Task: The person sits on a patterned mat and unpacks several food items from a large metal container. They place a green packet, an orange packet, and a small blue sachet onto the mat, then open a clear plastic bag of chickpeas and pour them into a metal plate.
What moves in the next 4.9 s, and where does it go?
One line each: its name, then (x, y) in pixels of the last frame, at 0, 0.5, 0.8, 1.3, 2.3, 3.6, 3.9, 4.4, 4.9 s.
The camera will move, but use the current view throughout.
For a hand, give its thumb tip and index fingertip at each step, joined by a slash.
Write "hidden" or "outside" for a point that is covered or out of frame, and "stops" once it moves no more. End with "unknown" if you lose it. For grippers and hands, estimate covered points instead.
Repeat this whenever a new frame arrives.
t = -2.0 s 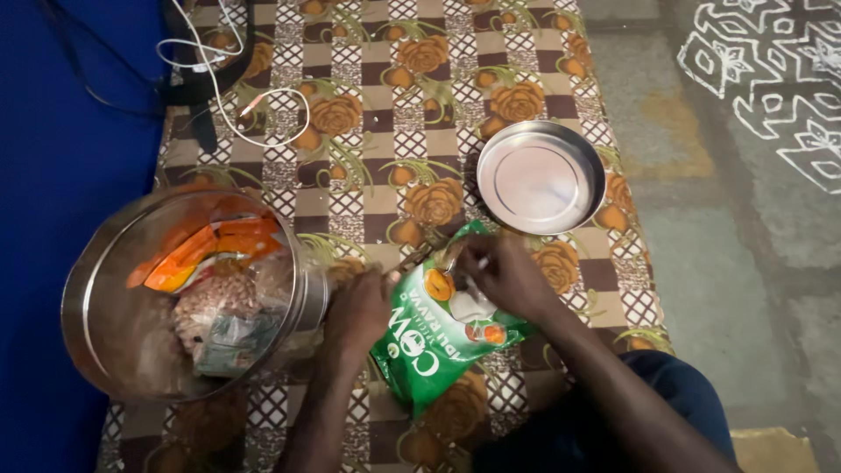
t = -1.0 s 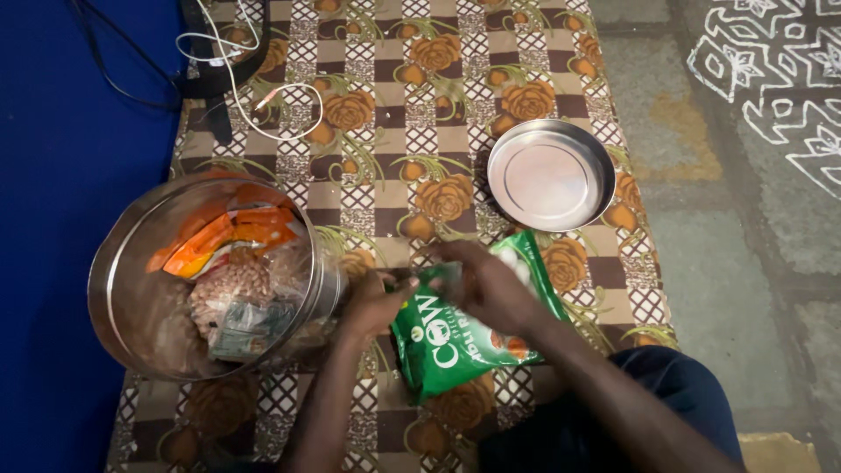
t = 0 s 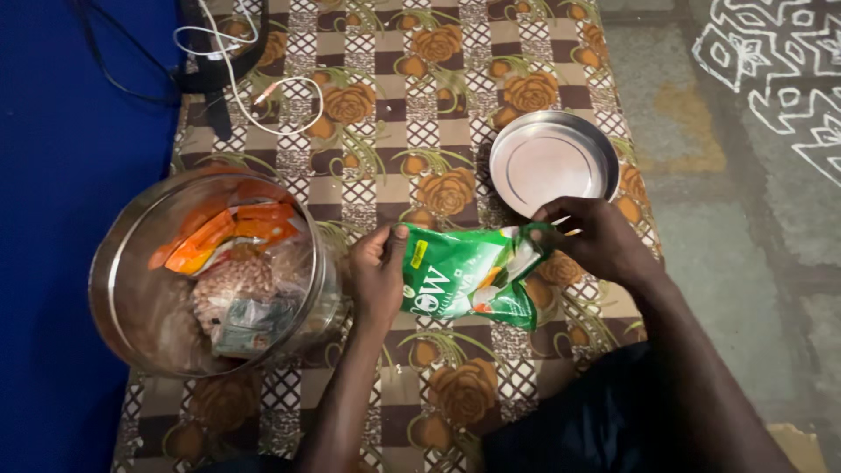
green idli ravva packet: (467, 273) (459, 234) (411, 253) (432, 235) (445, 252) (452, 244) (448, 243) (448, 242) (445, 253)
large steel container: (215, 273) (215, 273) (215, 273) (215, 273) (215, 273) (165, 261) (130, 264) stops
left hand: (406, 224)/(418, 232) (348, 223)/(362, 240) (299, 209)/(309, 228) (320, 211)/(337, 218) (373, 245)/(353, 234) (338, 219)/(312, 207) (314, 215)/(283, 212) (346, 205)/(341, 196) (371, 210)/(383, 212)
right hand: (532, 236)/(533, 221) (566, 196)/(567, 201) (507, 225)/(509, 231) (546, 194)/(548, 203) (527, 262)/(513, 255) (540, 199)/(547, 207) (540, 201)/(545, 209) (537, 204)/(547, 211) (534, 199)/(539, 207)

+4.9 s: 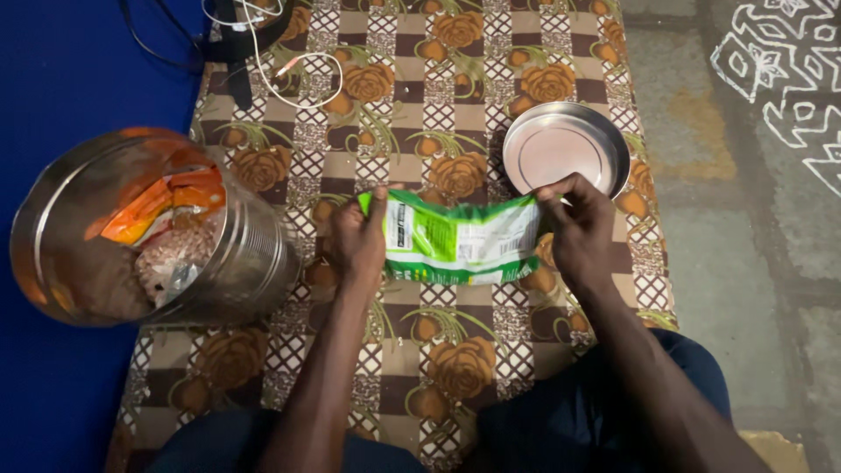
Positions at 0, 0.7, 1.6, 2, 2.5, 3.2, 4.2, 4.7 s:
green idli ravva packet: (453, 239) (453, 265) (450, 258) (452, 250) (483, 276) (454, 272) (435, 269) (459, 284)
left hand: (384, 192)/(396, 196) (398, 228)/(367, 209) (389, 221)/(369, 232) (405, 317)/(368, 236) (405, 241)/(399, 240) (406, 233)/(391, 248) (353, 237)/(349, 235) (467, 276)/(457, 232)
right hand: (543, 192)/(547, 200) (502, 221)/(496, 201) (447, 282)/(465, 228) (511, 316)/(532, 286) (590, 242)/(596, 232) (508, 249)/(516, 253) (525, 230)/(525, 246) (454, 282)/(451, 233)

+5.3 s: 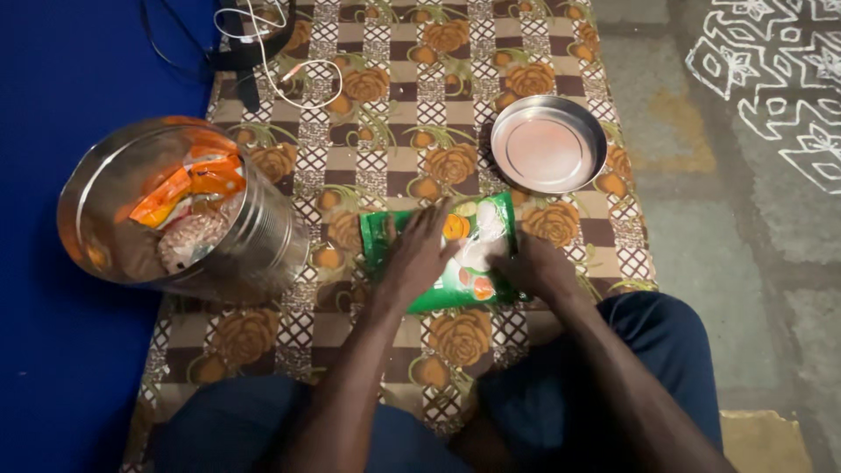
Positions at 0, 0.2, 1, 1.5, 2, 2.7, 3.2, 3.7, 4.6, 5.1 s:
green idli ravva packet: (444, 254) (436, 261) (435, 268) (425, 267) (429, 264) (441, 254) (445, 147) (452, 114) stops
left hand: (458, 242)/(442, 199) (446, 238)/(424, 218) (409, 223)/(388, 238) (417, 237)/(401, 235) (399, 240)/(381, 246) (433, 274)/(421, 225) (417, 216)/(411, 203) (438, 236)/(429, 189) (445, 251)/(437, 201) (441, 252)/(434, 203)
right hand: (493, 255)/(518, 231) (506, 239)/(504, 237) (406, 307)/(404, 246) (449, 280)/(461, 287) (408, 320)/(417, 250) (456, 281)/(492, 223) (443, 233)/(445, 219) (455, 225)/(455, 181) (452, 207)/(484, 165) (532, 210)/(531, 187)

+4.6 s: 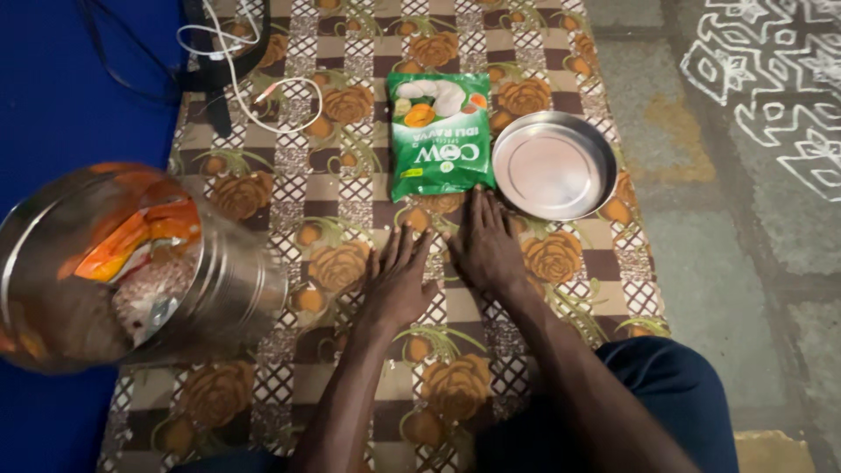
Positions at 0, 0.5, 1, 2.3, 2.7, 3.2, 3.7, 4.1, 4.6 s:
left hand: (439, 283)/(428, 227) (433, 283)/(424, 228) (415, 300)/(411, 262) (399, 333)/(403, 312) (390, 294)/(373, 254) (416, 268)/(391, 210) (382, 289)/(384, 234) (408, 287)/(413, 243) (416, 301)/(423, 273)
right hand: (445, 234)/(479, 186) (533, 237)/(532, 210) (509, 286)/(520, 278) (375, 407)/(361, 362) (393, 284)/(430, 241) (385, 282)/(398, 245) (365, 375)/(367, 367) (118, 270)/(98, 228) (181, 222)/(187, 215)

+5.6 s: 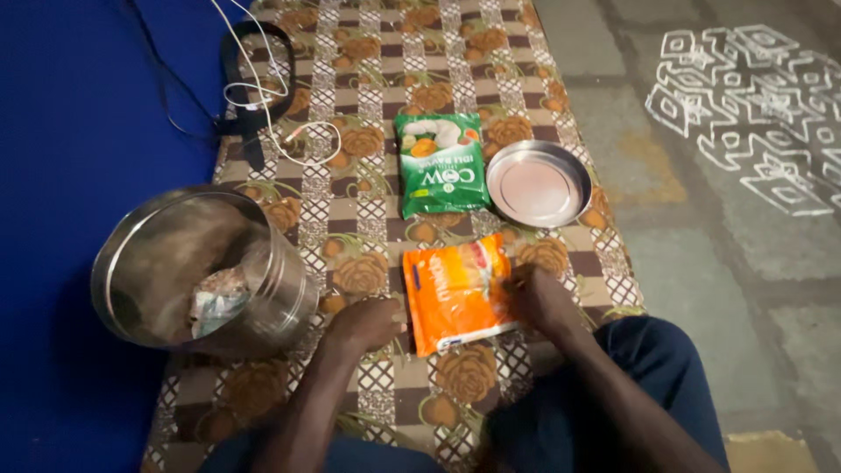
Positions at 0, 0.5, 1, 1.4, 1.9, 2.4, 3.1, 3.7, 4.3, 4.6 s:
orange maida packet: (459, 293) (453, 292) (451, 293) (453, 290) (447, 305) (453, 306) (454, 308) (437, 304) (439, 292) (434, 295)
left hand: (397, 328)/(389, 317) (429, 339)/(419, 281) (419, 338)/(415, 277) (409, 339)/(401, 271) (397, 340)/(388, 265) (427, 332)/(401, 263) (417, 359)/(395, 268) (424, 313)/(409, 251) (442, 285)/(435, 255) (412, 283)/(397, 251)
right hand: (508, 290)/(511, 287) (435, 310)/(437, 266) (465, 289)/(498, 252) (420, 334)/(424, 285) (444, 280)/(461, 243) (422, 320)/(423, 274) (405, 329)/(409, 281) (442, 303)/(454, 261) (446, 296)/(456, 257) (444, 279)/(474, 244)

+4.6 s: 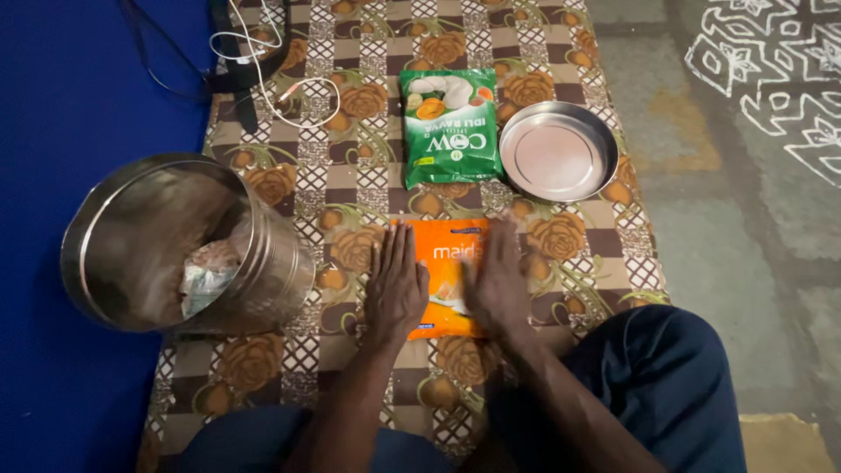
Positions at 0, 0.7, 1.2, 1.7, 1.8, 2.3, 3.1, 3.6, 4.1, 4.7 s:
orange maida packet: (444, 277) (446, 279) (450, 290) (460, 251) (461, 247) (441, 235) (436, 216) (432, 204) (451, 204) (471, 212)
left hand: (421, 263)/(406, 227) (421, 261)/(400, 226) (420, 232)/(415, 231) (428, 211)/(422, 208) (425, 206)/(422, 205) (406, 188)/(401, 190) (386, 168)/(397, 176) (367, 177)/(362, 153) (394, 178)/(397, 157) (477, 227)/(475, 197)
right hand: (456, 260)/(492, 223) (471, 260)/(483, 215) (473, 234)/(484, 233) (503, 190)/(496, 204) (508, 185)/(502, 202) (483, 211)/(472, 214) (493, 203)/(488, 200) (492, 201)/(490, 197) (518, 180)/(520, 177) (490, 209)/(487, 200)

